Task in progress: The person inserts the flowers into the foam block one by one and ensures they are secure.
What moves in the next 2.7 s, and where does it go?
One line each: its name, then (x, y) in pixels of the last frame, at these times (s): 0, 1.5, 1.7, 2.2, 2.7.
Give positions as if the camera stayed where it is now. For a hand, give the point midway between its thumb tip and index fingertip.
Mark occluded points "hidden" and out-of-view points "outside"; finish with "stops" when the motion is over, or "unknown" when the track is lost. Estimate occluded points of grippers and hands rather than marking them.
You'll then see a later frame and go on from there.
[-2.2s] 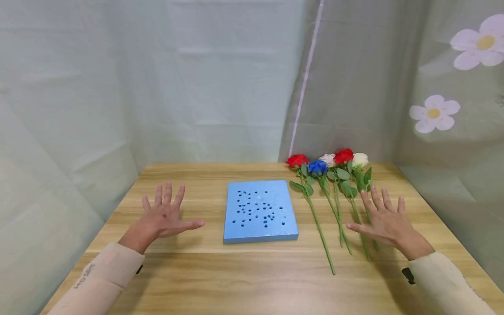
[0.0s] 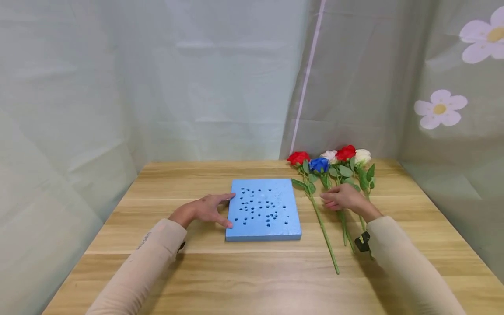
red rose with long stem: (311, 196) (310, 197) (309, 195) (310, 185) (310, 164)
right hand: (314, 196) (304, 205) (304, 203) (304, 192) (304, 176)

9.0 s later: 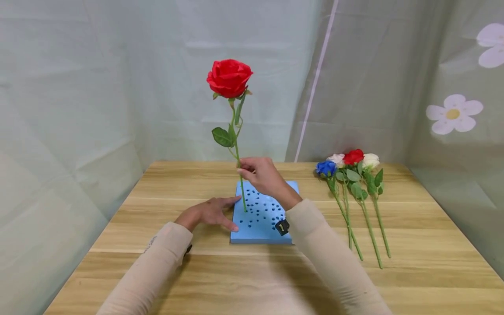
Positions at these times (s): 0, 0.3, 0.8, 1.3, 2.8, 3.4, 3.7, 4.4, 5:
red rose with long stem: (235, 136) (235, 137) (233, 137) (239, 135) (212, 138) stops
right hand: (228, 172) (228, 172) (227, 174) (230, 171) (235, 168) (244, 167) (254, 164) (290, 172) (314, 180)

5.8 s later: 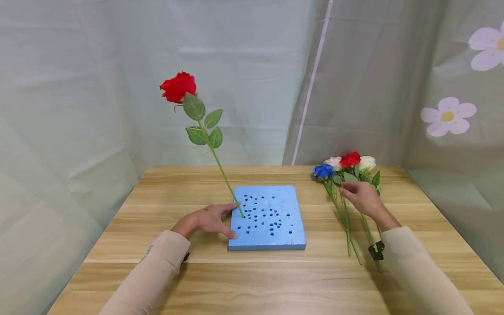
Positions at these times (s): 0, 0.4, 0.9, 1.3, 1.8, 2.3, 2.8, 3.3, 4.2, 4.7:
blue rose with stem: (336, 206) (336, 206) (336, 206) (336, 206) (336, 206) (330, 204) (333, 191) (333, 177) (326, 166) (320, 162)
right hand: (333, 188) (336, 192) (334, 196) (328, 201) (327, 206) (323, 207) (323, 193) (324, 181) (316, 168) (311, 166)

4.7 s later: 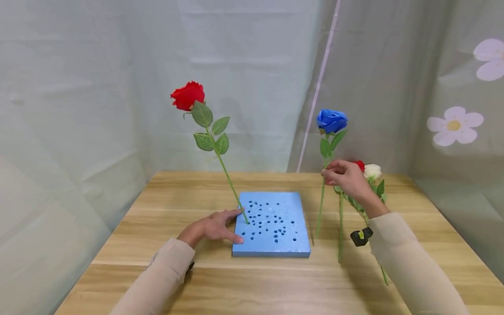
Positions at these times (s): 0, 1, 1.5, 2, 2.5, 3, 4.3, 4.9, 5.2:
blue rose with stem: (324, 169) (307, 164) (295, 163) (290, 160) (280, 156) (271, 157) (254, 166) stops
right hand: (316, 172) (297, 170) (285, 170) (279, 167) (270, 165) (261, 166) (244, 176) (244, 180) (244, 181)

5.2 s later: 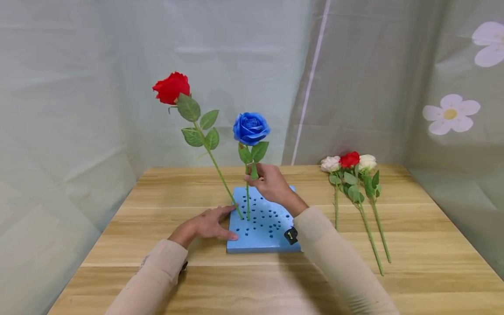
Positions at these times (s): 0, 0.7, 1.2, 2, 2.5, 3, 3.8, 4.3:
right hand: (236, 178) (246, 184) (266, 184) (300, 188) (319, 191) (329, 192) (331, 198) (330, 200)

